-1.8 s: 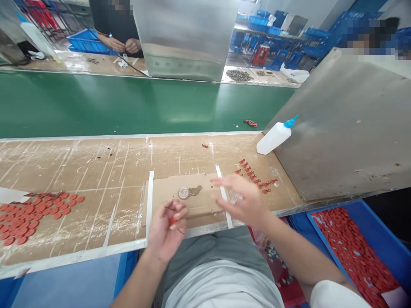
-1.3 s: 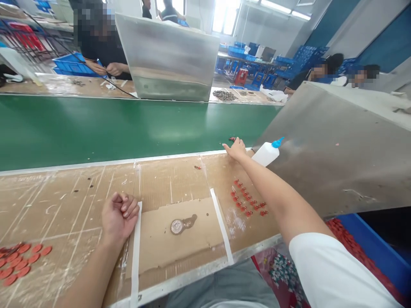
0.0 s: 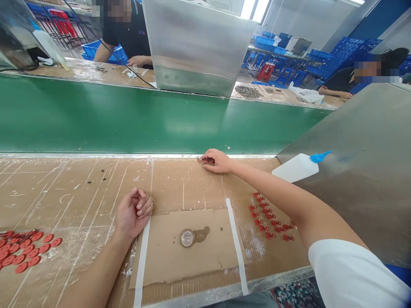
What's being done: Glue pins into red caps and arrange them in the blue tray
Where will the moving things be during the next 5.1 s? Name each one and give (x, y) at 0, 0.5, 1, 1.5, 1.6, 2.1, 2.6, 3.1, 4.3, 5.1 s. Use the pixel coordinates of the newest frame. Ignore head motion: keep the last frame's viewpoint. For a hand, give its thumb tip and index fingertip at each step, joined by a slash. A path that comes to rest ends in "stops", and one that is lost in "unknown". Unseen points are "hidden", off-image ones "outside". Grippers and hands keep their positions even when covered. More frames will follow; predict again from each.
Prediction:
bunch of small red and metal pins: (207, 160) (211, 170) (209, 166) (199, 163) (201, 166) (207, 169) (214, 172) stops
round red cap: hidden (136, 209) (134, 207) (134, 207) (133, 207) (137, 208) (135, 227) hidden (163, 294) (154, 253)
left hand: (139, 190)/(142, 197) (139, 190)/(142, 196) (136, 190)/(140, 196) (136, 191)/(139, 196) (136, 191)/(140, 196) (119, 191)/(141, 185) (119, 206)/(149, 195) (136, 253)/(154, 244) (163, 302)/(165, 278) (152, 261)/(152, 247)
right hand: (205, 167)/(201, 161) (208, 158)/(209, 146) (206, 170)/(202, 158) (195, 170)/(191, 159) (200, 171)/(196, 161) (196, 172)/(189, 166) (151, 235)/(148, 223) (134, 284)/(135, 278) (168, 303)/(173, 267) (208, 183)/(208, 180)

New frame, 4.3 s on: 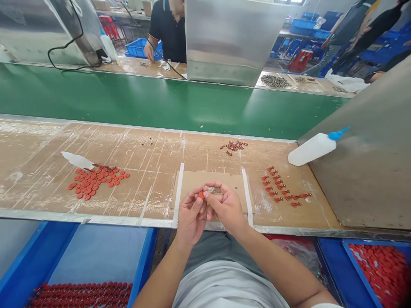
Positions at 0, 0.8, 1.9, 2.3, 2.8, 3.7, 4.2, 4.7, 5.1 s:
round red cap: (200, 195) (191, 183) (193, 188) (193, 187) (192, 188) (192, 187) (199, 194) (203, 198) (203, 198)
small red and metal pin: (229, 153) (229, 154) (224, 170) (225, 168) (214, 183) (211, 186) (218, 187) (211, 195) (209, 196)
left hand: (201, 198)/(201, 189) (190, 187)/(189, 180) (192, 190)/(191, 184) (191, 190)/(191, 184) (191, 191)/(190, 184) (191, 191)/(190, 184) (197, 196)/(198, 191) (200, 200)/(203, 194) (200, 200)/(203, 195)
right hand: (206, 192)/(206, 186) (229, 154)/(229, 153) (225, 171)/(221, 173) (222, 170)/(219, 169) (217, 186)/(215, 181) (213, 188)/(211, 184) (218, 192)/(219, 185) (212, 202)/(213, 194) (211, 203)/(212, 194)

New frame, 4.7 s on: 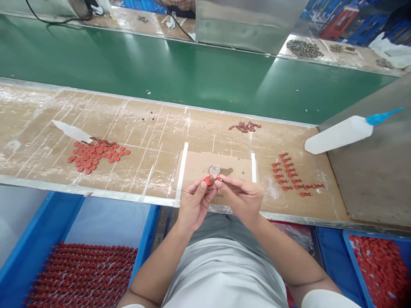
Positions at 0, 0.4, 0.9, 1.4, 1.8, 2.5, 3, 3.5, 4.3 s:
round red cap: (208, 181) (207, 181) (206, 182) (207, 183) (211, 184) (219, 184) (221, 185) (225, 184) (226, 186)
small red and metal pin: (218, 179) (215, 179) (213, 181) (214, 182) (218, 184) (227, 184) (230, 184) (233, 184) (234, 183)
left hand: (205, 182)/(208, 177) (205, 183)/(208, 177) (204, 184)/(206, 179) (206, 185)/(207, 179) (209, 189)/(209, 181) (217, 190)/(216, 185) (221, 193)/(218, 187) (223, 192)/(220, 185) (221, 190)/(221, 183)
right hand: (218, 186)/(220, 177) (217, 186)/(219, 177) (215, 188)/(216, 180) (216, 190)/(218, 181) (219, 192)/(220, 185) (226, 191)/(230, 183) (227, 191)/(231, 184) (229, 190)/(234, 181) (231, 190)/(236, 180)

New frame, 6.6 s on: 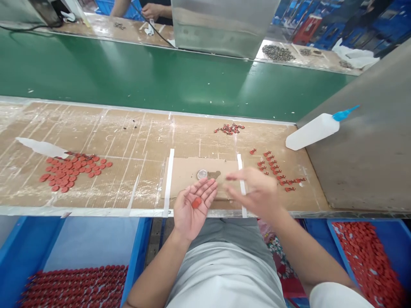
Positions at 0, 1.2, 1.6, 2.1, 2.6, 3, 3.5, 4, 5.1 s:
round red cap: (196, 203) (200, 198) (197, 197) (174, 176) (175, 178) (176, 178) (177, 177) (177, 177) (188, 185)
small red and metal pin: hidden hidden hidden hidden (215, 136) (219, 139) (215, 154) (203, 172) (213, 173)
left hand: (191, 186)/(206, 179) (200, 201)/(195, 188) (195, 199)/(195, 191) (174, 179)/(171, 172) (174, 180)/(173, 173) (174, 180)/(174, 174) (176, 181)/(174, 174) (175, 180)/(174, 173) (187, 188)/(186, 182)
right hand: (230, 184)/(228, 176) (204, 200)/(206, 181) (202, 199)/(202, 180) (221, 133)/(214, 126) (215, 140)/(212, 136) (217, 142)/(214, 140) (215, 155)/(216, 149) (207, 175)/(203, 169) (212, 177)/(214, 171)

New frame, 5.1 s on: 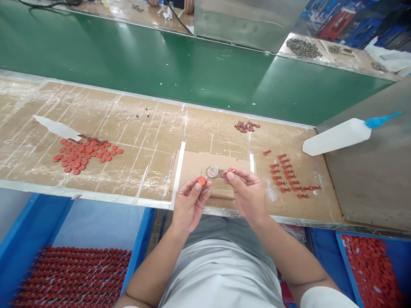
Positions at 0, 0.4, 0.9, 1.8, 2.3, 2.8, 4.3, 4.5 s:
round red cap: (201, 181) (207, 183) (206, 183) (205, 184) (210, 185) (212, 183) (227, 184) (227, 186)
small red and metal pin: (229, 171) (217, 181) (215, 182) (213, 183) (217, 184) (218, 181) (233, 180) (233, 181)
left hand: (200, 184)/(199, 177) (205, 187)/(205, 179) (204, 186)/(203, 180) (205, 190)/(202, 182) (209, 190)/(207, 181) (209, 187)/(207, 182) (223, 189)/(221, 183) (223, 189)/(221, 184)
right hand: (228, 176)/(230, 169) (217, 189)/(222, 179) (215, 190)/(218, 181) (212, 191)/(215, 182) (216, 190)/(218, 183) (217, 189)/(219, 179) (230, 185)/(234, 176) (229, 188)/(233, 177)

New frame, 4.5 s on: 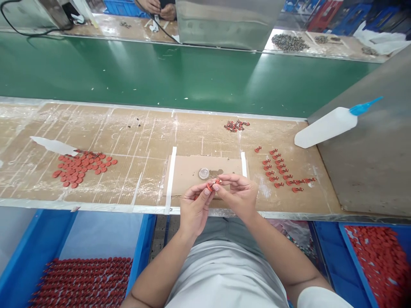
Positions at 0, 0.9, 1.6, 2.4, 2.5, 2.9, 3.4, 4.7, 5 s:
bunch of small red and metal pins: (236, 126) (236, 126) (236, 126) (236, 126) (236, 126) (236, 126) (236, 126) (220, 132) (217, 138)
round red cap: (210, 187) (217, 194) (255, 157) (254, 158) (252, 157) (252, 157) (252, 157) hidden hidden
small red and metal pin: (216, 181) (224, 188) (259, 159) (256, 155) (255, 155) (255, 155) (255, 155) hidden hidden
round red cap: hidden hidden (203, 202) (201, 201) (202, 199) (207, 199) (214, 196) (177, 174) (176, 174)
left hand: (209, 189)/(207, 185) (217, 196)/(212, 193) (203, 187)/(211, 188) (198, 187)/(211, 184) (195, 183)/(212, 178) (197, 181)/(216, 173) (209, 194)/(216, 186) (178, 178)/(176, 170) (178, 178)/(176, 170)
right hand: (215, 188)/(218, 178) (221, 197)/(223, 184) (254, 158)/(255, 154) (253, 161)/(256, 152) (243, 173)/(244, 165) (211, 208)/(206, 200) (219, 194)/(219, 184) (215, 136)/(216, 127) (223, 130)/(220, 119)

